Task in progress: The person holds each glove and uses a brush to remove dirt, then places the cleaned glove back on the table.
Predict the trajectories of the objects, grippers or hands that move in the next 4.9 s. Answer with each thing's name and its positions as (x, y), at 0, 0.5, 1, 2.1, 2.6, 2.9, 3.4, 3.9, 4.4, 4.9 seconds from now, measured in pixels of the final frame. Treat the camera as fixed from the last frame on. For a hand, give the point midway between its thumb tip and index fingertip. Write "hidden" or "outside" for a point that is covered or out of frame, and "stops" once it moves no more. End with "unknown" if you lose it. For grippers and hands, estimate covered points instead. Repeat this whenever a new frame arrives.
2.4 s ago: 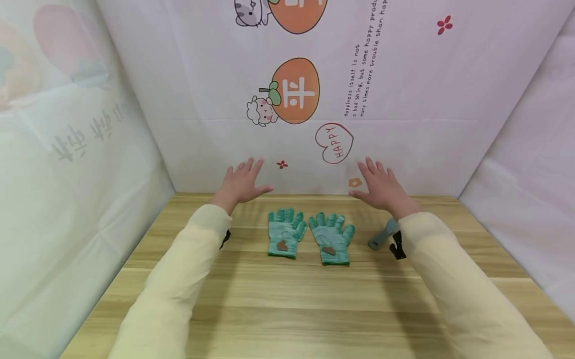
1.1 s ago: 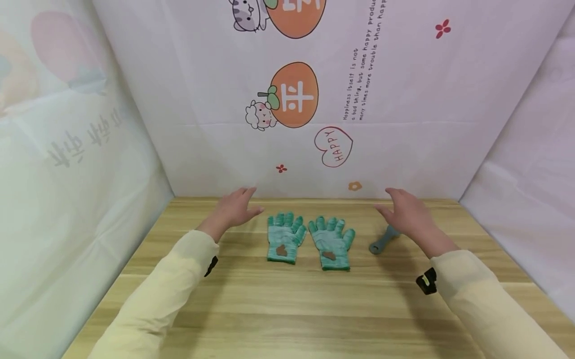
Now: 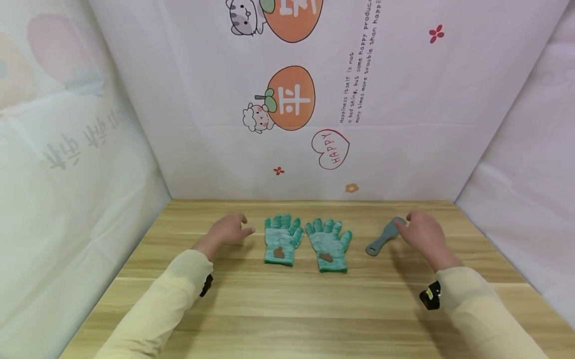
left hand: (255, 226) (260, 234) (265, 239) (273, 241) (277, 244) (278, 241) (279, 242) (278, 244) (274, 240) (273, 238)
right hand: (408, 222) (404, 234) (398, 235) (390, 241) (387, 241) (386, 241) (387, 243) (392, 243) stops

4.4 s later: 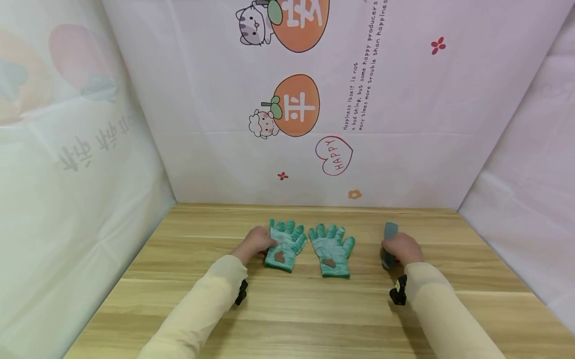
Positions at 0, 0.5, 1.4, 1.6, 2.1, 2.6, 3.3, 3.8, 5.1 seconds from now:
gray-blue cleaning brush: (390, 244) (392, 244) (398, 242) (399, 242) (401, 242) (401, 235) (400, 228) (395, 226) (349, 226)
left hand: (277, 243) (276, 241) (278, 240) (279, 240) (281, 241) (283, 240) (285, 238) (282, 227) (287, 227)
right hand: (395, 249) (397, 248) (402, 246) (403, 246) (404, 245) (402, 241) (402, 237) (398, 235) (354, 237)

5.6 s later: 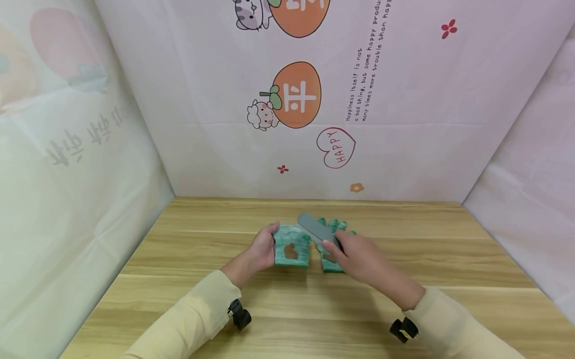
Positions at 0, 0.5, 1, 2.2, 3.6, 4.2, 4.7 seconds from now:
green knit work glove: (292, 245) (294, 250) (292, 251) (293, 256) (292, 257) (289, 255) (293, 259)
gray-blue cleaning brush: (325, 234) (315, 244) (313, 252) (316, 250) (307, 260) (317, 262) (305, 261)
left hand: (290, 227) (290, 230) (288, 232) (289, 236) (290, 238) (285, 238) (291, 242)
right hand: (336, 249) (324, 256) (321, 262) (325, 261) (319, 271) (329, 273) (318, 272)

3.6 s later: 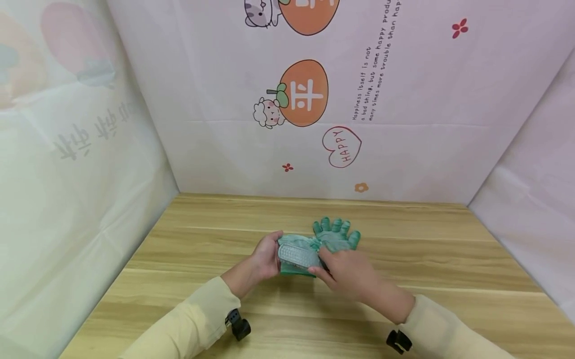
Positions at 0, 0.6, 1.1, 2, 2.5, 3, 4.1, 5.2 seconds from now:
gray-blue cleaning brush: (312, 259) (322, 261) (310, 260) (322, 259) (310, 262) (323, 261) (318, 262) (310, 262)

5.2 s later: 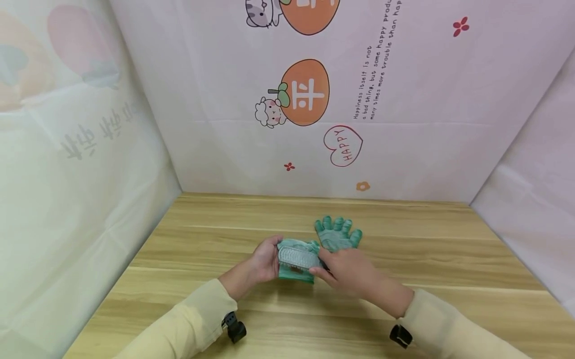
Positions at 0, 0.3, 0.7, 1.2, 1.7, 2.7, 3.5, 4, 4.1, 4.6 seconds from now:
gray-blue cleaning brush: (312, 260) (317, 260) (328, 261) (337, 259) (315, 257) (336, 258) (312, 256) (328, 257) (330, 257) (337, 259)
left hand: (294, 242) (293, 241) (288, 239) (286, 238) (295, 241) (289, 236) (292, 239) (287, 237) stops
right hand: (324, 270) (327, 270) (335, 266) (349, 271) (328, 269) (347, 269) (323, 264) (338, 267) (339, 266) (348, 270)

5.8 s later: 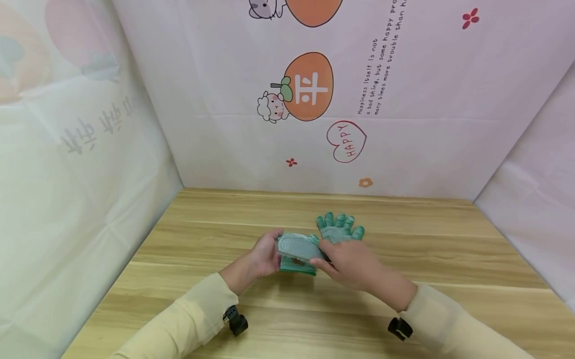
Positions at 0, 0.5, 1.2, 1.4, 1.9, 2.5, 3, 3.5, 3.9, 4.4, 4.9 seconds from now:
gray-blue cleaning brush: (312, 250) (311, 255) (320, 257) (321, 257) (327, 256) (335, 257) (341, 256) (337, 246) (324, 242) (311, 247) (312, 253)
right hand: (324, 261) (322, 265) (332, 267) (333, 267) (335, 263) (344, 265) (353, 268) (350, 259) (338, 256) (324, 257) (324, 260)

